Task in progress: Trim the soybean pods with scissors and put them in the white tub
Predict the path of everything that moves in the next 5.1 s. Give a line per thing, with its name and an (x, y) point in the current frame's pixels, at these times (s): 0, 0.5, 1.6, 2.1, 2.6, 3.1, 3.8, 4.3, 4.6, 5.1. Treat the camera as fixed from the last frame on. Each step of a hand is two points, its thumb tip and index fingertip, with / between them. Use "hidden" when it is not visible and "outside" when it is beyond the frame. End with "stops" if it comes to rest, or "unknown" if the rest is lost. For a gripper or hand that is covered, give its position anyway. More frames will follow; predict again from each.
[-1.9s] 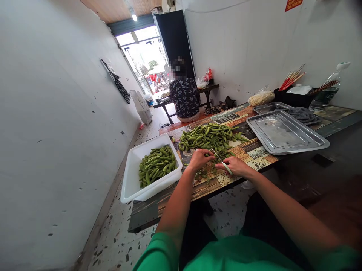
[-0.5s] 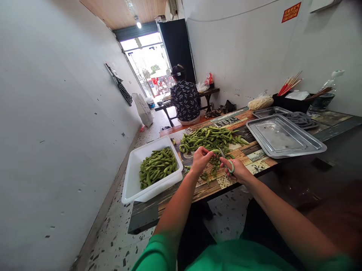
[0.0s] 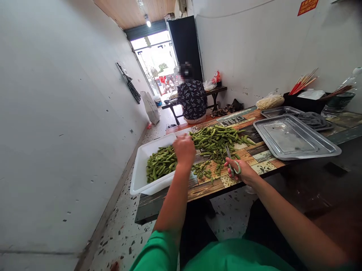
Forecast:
green soybean pod: hidden (209, 152) (214, 149) (213, 149) (195, 140) hidden hidden hidden hidden hidden
left hand: (191, 143)/(192, 140) (208, 155)/(209, 156) (218, 147)/(213, 150) (222, 149)/(218, 151) (199, 141)/(197, 142) (207, 164)/(206, 163) (219, 157)/(218, 161) (220, 158)/(220, 160) (220, 154)/(217, 154) (220, 153)/(217, 154)
right hand: (225, 157)/(226, 166) (219, 161)/(222, 169) (219, 161)/(223, 167) (217, 160)/(222, 167) (220, 160)/(223, 167) (222, 164)/(226, 168) (219, 168)/(227, 173) (221, 168)/(228, 173) (223, 161)/(226, 168) (218, 164)/(224, 171)

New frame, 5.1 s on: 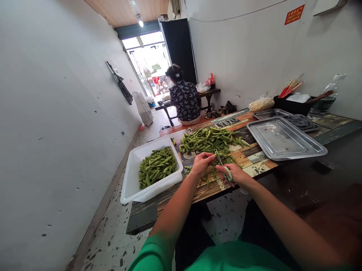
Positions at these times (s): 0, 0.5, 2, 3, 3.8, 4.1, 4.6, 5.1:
scissors with pale green handles: (224, 168) (224, 168) (234, 164) (226, 166) (231, 165) stops
green soybean pod: hidden hidden (212, 151) (212, 153) (162, 140) hidden hidden hidden
left hand: (216, 156)/(213, 156) (216, 155)/(213, 155) (214, 153)/(213, 152) (216, 154)/(213, 156) (167, 140)/(165, 138) (202, 161)/(203, 154) (205, 162)/(194, 159) (205, 157)/(203, 154)
right hand: (214, 167)/(220, 173) (213, 168)/(220, 173) (225, 160)/(227, 168) (217, 165)/(224, 171) (223, 164)/(227, 170) (223, 165)/(227, 170) stops

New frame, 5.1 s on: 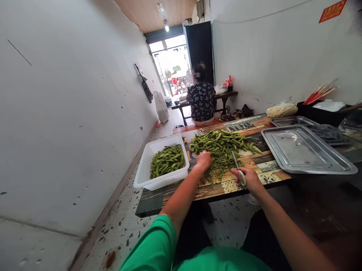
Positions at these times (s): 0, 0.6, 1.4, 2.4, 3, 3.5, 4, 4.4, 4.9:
scissors with pale green handles: (238, 171) (233, 167) (223, 166) (228, 169) (231, 169) (229, 170) (231, 170) (233, 171) (230, 170)
left hand: (212, 158)/(210, 155) (217, 149)/(212, 150) (221, 153)/(217, 154) (219, 152)/(220, 153) (223, 156)/(222, 157) (224, 159)/(221, 160) (212, 149)/(211, 149) (217, 153)/(217, 152) (214, 154)/(214, 157)
right hand: (230, 170)/(235, 175) (224, 167)/(229, 171) (217, 158)/(219, 167) (221, 165)/(222, 171) (221, 168)/(227, 174) (220, 169)/(229, 177) (223, 170)/(227, 176) (225, 168)/(229, 175) (221, 168)/(226, 174)

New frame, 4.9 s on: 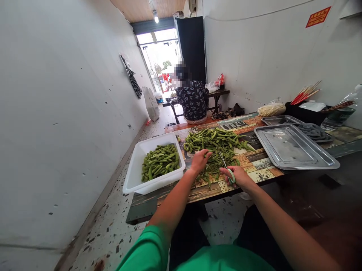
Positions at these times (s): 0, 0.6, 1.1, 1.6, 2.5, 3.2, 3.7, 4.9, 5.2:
left hand: (211, 153)/(211, 156) (215, 154)/(217, 159) (214, 153)/(214, 157) (213, 151)/(209, 153) (211, 160)/(212, 159) (217, 155)/(214, 158) (210, 153)/(209, 153) (217, 156)/(217, 160) (217, 158)/(217, 163)

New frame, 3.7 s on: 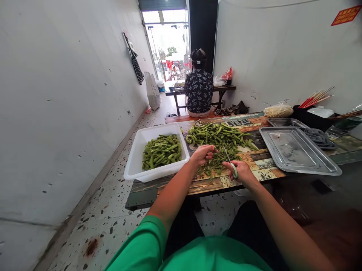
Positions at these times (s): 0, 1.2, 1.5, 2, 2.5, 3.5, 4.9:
scissors with pale green handles: (231, 163) (232, 164) (232, 164) (233, 166) (230, 163) (236, 170) (228, 162)
left hand: (216, 148)/(214, 148) (222, 151)/(221, 156) (223, 154)/(221, 159) (221, 148)/(218, 150) (224, 150)/(219, 150) (215, 153)/(213, 152) (222, 148)/(219, 147)
right hand: (221, 163)/(227, 169) (223, 163)/(227, 169) (223, 164)/(227, 169) (224, 161)/(226, 169) (221, 159)/(223, 167) (228, 167)/(230, 173) (219, 159)/(225, 170)

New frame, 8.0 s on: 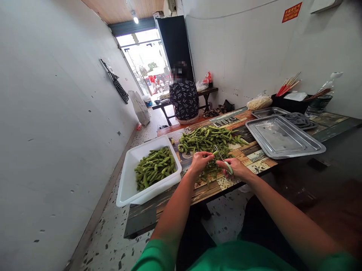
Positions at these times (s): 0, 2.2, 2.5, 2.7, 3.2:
scissors with pale green handles: (225, 163) (231, 166) stops
left hand: (214, 156)/(213, 156) (200, 135)/(195, 132) (204, 130)/(201, 130) (209, 136)/(204, 133) (206, 150)/(202, 149)
right hand: (216, 163)/(222, 169) (224, 164)/(224, 168) stops

